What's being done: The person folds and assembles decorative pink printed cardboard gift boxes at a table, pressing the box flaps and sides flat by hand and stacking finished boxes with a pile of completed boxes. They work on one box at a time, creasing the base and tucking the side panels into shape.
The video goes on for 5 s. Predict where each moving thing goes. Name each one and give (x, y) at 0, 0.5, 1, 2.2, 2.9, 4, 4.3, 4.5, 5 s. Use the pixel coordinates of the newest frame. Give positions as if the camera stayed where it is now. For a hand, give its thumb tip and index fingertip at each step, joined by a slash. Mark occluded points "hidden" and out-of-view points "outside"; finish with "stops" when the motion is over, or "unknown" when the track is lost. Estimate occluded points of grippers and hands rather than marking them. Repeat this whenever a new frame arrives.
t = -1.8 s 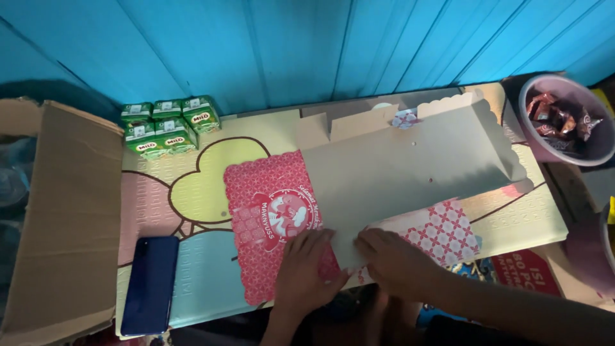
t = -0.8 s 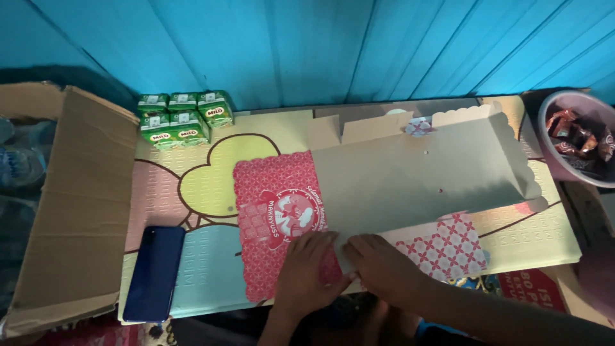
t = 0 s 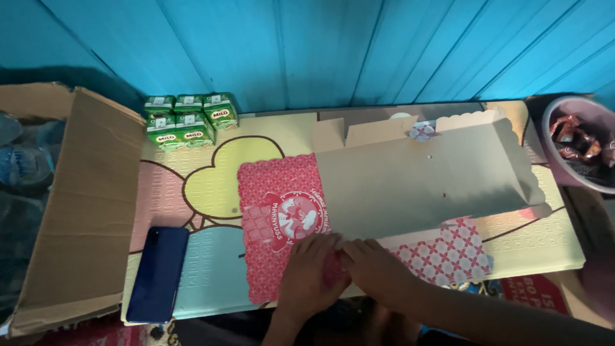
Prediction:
unfolded pink patterned gift box with plain cardboard inside: (425, 182) (425, 180) (426, 181) (425, 184) (416, 232) (399, 237) (407, 233) (403, 237) (405, 231)
left hand: (348, 277)/(341, 240) (352, 277)/(339, 238) (341, 277)/(340, 238) (345, 275)/(341, 243) (305, 263)/(284, 234) (287, 233)/(281, 217) (290, 224)/(285, 218) (258, 263)/(254, 251) (300, 212)/(296, 200)
right hand: (353, 271)/(343, 258) (362, 283)/(346, 255) (375, 279)/(358, 253) (359, 273)/(345, 260) (315, 254)/(314, 253) (307, 224)/(289, 215) (309, 224)/(295, 212) (292, 240)/(271, 216) (305, 229)/(291, 213)

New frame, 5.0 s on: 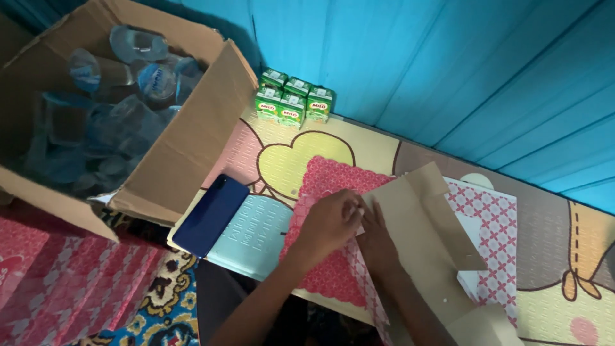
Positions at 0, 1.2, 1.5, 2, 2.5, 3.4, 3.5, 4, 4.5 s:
left hand: (358, 218)/(357, 207) (314, 238)/(312, 222) (350, 225)/(347, 210) (315, 233)/(313, 219) (357, 222)/(354, 205) (341, 223)/(338, 216) (320, 231)/(321, 222) (359, 219)/(355, 209) (313, 232)/(317, 219)

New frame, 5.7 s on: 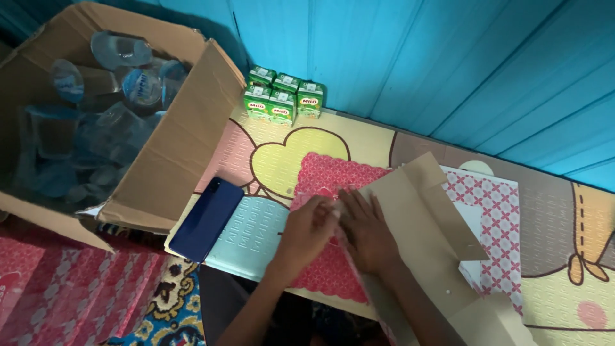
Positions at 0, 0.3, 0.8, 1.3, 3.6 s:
unfolded pink patterned gift box with plain cardboard inside: (443, 272) (444, 272) (440, 274) (439, 278) (427, 283)
left hand: (334, 216)/(337, 207) (314, 229)/(314, 211) (310, 233)/(312, 211) (239, 211)/(200, 198) outside
right hand: (343, 232)/(334, 214) (336, 230)/(327, 210) (336, 230)/(327, 207) (337, 229)/(327, 207) outside/(391, 345)

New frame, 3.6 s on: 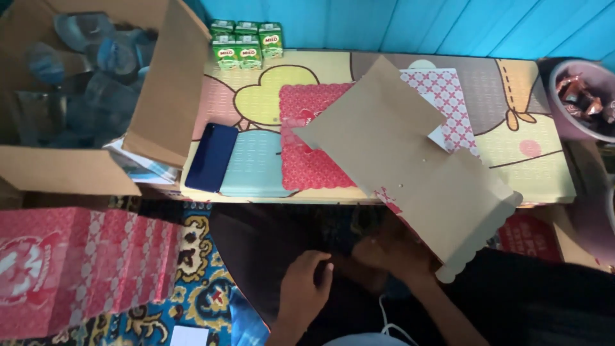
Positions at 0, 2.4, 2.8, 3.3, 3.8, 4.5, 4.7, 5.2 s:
unfolded pink patterned gift box with plain cardboard inside: (406, 165) (411, 154) (416, 154) (411, 153) (414, 146) stops
left hand: (328, 269)/(327, 257) (321, 167)/(299, 148) (323, 169)/(300, 148) (346, 133)/(333, 108) (326, 144)/(310, 119) (315, 156)/(307, 139) (324, 153)/(312, 133) (320, 151)/(312, 130)
right hand: (373, 244)/(390, 226) (385, 175)/(362, 168) (326, 143)/(309, 121) (328, 155)/(325, 149) (323, 139)/(310, 119) (326, 139)/(312, 118) (325, 139)/(311, 119) (324, 144)/(310, 121)

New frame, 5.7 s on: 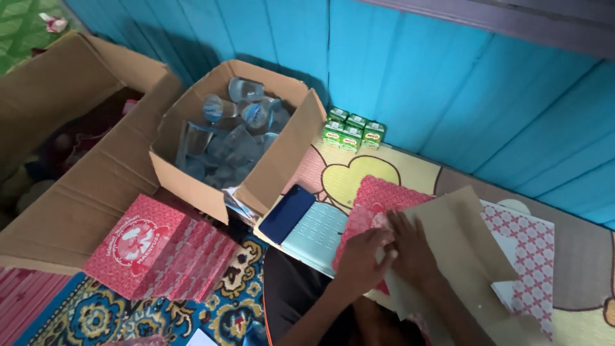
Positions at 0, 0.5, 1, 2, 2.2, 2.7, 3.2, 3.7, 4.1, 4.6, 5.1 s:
unfolded pink patterned gift box with plain cardboard inside: (476, 296) (472, 294) (471, 293) (476, 299) (476, 299) (476, 297) (475, 296) (476, 298) (474, 299) (477, 297) (482, 307)
left hand: (390, 256)/(391, 238) (364, 270)/(364, 251) (402, 257)/(399, 232) (387, 259)/(387, 235) (376, 266)/(372, 239) (399, 255)/(400, 232) (410, 259)/(405, 231) (379, 259)/(378, 236) (408, 252)/(403, 237) (372, 235)/(375, 233) (396, 238)/(401, 250)
right hand: (386, 250)/(385, 222) (386, 244)/(380, 220) (387, 254)/(388, 247) (387, 244)/(384, 220) (387, 242)/(383, 218) (386, 247)/(385, 223) (388, 251)/(388, 232) (388, 240)/(380, 221) (391, 252)/(386, 237) (399, 235)/(402, 218) (419, 255)/(410, 241)

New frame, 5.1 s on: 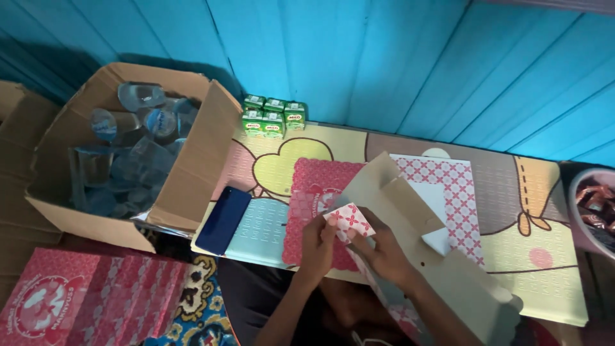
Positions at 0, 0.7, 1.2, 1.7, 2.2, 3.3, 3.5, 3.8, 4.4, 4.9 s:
unfolded pink patterned gift box with plain cardboard inside: (424, 256) (423, 256) (422, 255) (422, 253) (420, 253) (413, 258) (406, 266) (413, 269) (421, 268) (446, 235)
left hand: (330, 220)/(340, 228) (338, 221)/(340, 239) (345, 222)/(343, 243) (348, 224)/(343, 243) (339, 218)/(337, 235) (322, 208)/(320, 229) (308, 221)/(309, 228) (303, 230)/(301, 216) (315, 236)/(319, 218) (348, 263)/(352, 249)
right hand: (352, 232)/(343, 219) (359, 221)/(358, 231) (357, 219)/(350, 227) (357, 219)/(348, 219) (356, 221)/(348, 221) (359, 226)/(355, 209) (401, 254)/(400, 229) (519, 317)/(556, 300) outside/(521, 335) (536, 255)/(555, 239)

